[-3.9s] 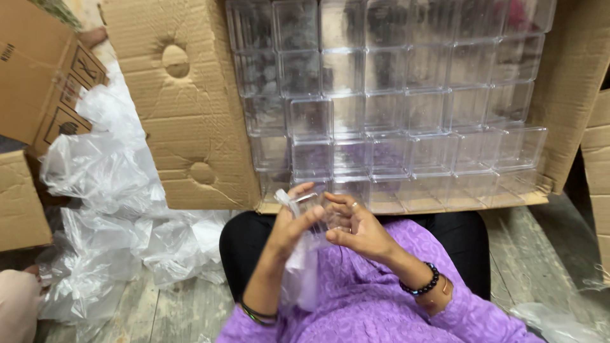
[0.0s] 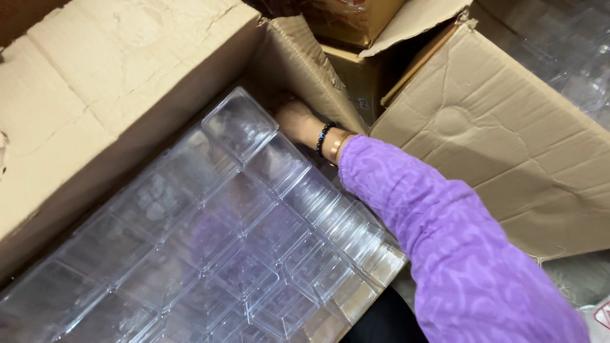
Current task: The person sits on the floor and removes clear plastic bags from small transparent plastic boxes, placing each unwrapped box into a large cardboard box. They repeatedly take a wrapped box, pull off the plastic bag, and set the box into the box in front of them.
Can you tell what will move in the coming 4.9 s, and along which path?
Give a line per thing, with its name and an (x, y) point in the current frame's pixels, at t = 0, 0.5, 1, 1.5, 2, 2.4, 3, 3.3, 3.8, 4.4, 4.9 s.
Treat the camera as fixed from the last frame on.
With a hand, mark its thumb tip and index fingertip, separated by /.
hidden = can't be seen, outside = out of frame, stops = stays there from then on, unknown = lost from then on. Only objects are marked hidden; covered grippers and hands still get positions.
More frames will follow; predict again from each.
small clear plastic box: hidden (300, 129) (317, 136) (323, 142) (338, 160) (344, 154) (345, 163) (288, 317) (226, 299) (210, 314) (210, 314)
right hand: (269, 120)/(268, 113) (299, 146)/(298, 119) (321, 164)/(318, 133) (331, 163)/(303, 124) (360, 176)/(337, 143) (354, 160)/(350, 132) (346, 173)/(363, 130) (314, 321)/(315, 259) (248, 291)/(252, 263) outside/(403, 321) outside/(404, 326)

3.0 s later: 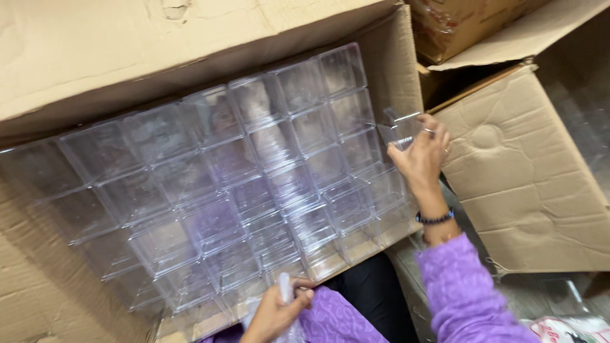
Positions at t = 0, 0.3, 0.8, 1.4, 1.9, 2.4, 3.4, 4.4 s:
crumpled clear plastic bag: (286, 314) (284, 308) (219, 337) outside (234, 337) outside outside outside
small clear plastic box: (404, 133) (325, 224) (273, 201) (257, 207) stops
left hand: (311, 294)/(314, 287) (302, 249)/(293, 224) (244, 267)/(235, 253) (284, 330)/(265, 320) (286, 288)/(279, 278) outside outside outside/(255, 331)
right hand: (391, 148)/(422, 118) (343, 234)/(355, 195) (286, 205)/(293, 188) (379, 307)/(387, 281) (366, 327)/(385, 285) outside/(264, 341) outside outside

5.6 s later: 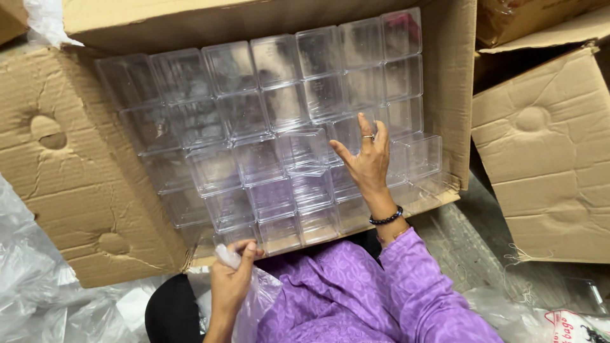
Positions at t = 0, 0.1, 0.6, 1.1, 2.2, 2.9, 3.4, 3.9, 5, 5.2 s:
crumpled clear plastic bag: (243, 295) (246, 292) (229, 161) (240, 176) (311, 192) (293, 206) (372, 208) (336, 259) outside outside
small clear plastic box: (305, 152) (305, 152) (331, 142) (328, 142) hidden hidden hidden (310, 141) stops
small clear plastic box: (353, 141) (352, 140) (393, 138) (385, 130) (318, 196) (324, 225) (397, 198) (364, 224) (281, 294) (276, 293)
clear plastic lid: hidden hidden hidden hidden (446, 125) (432, 86) (413, 199) (379, 224) (291, 292) (286, 291)
left hand: (251, 246)/(254, 242) (256, 243)/(256, 239) (327, 167)/(314, 125) (325, 149)/(302, 132) (295, 187)/(302, 162) (314, 215)/(314, 192) (392, 207)/(373, 177) (372, 251)/(349, 199) (284, 313)/(256, 259) (281, 321)/(259, 266)
right hand: (332, 144)/(362, 113) (332, 145)/(364, 116) (372, 140)/(411, 122) (363, 131)/(396, 111) (461, 137)/(457, 133) (423, 106)/(428, 104) (406, 215)/(417, 182) (375, 260)/(385, 206) (296, 336)/(284, 281) (291, 335)/(280, 276)

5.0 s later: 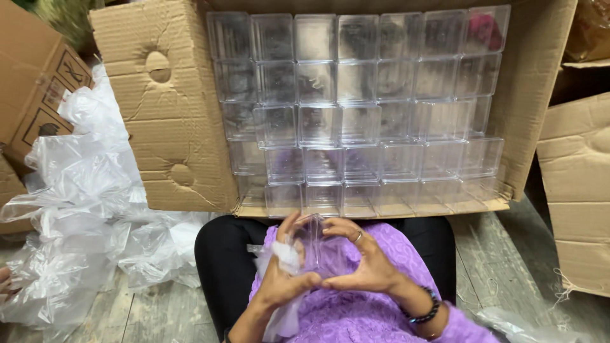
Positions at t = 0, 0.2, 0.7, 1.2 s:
crumpled clear plastic bag: (281, 291) (279, 286) (286, 264) (277, 255)
small clear plastic box: (319, 248) (315, 246) (412, 145) (406, 125)
clear plastic lid: (329, 248) (324, 246) (414, 145) (406, 125)
left hand: (320, 263)/(301, 213) (316, 269)/(303, 220) (310, 218)/(308, 204) (281, 189)/(294, 195)
right hand: (326, 287)/(324, 236) (322, 285)/(320, 233) (389, 154)/(425, 132) (378, 135)/(407, 116)

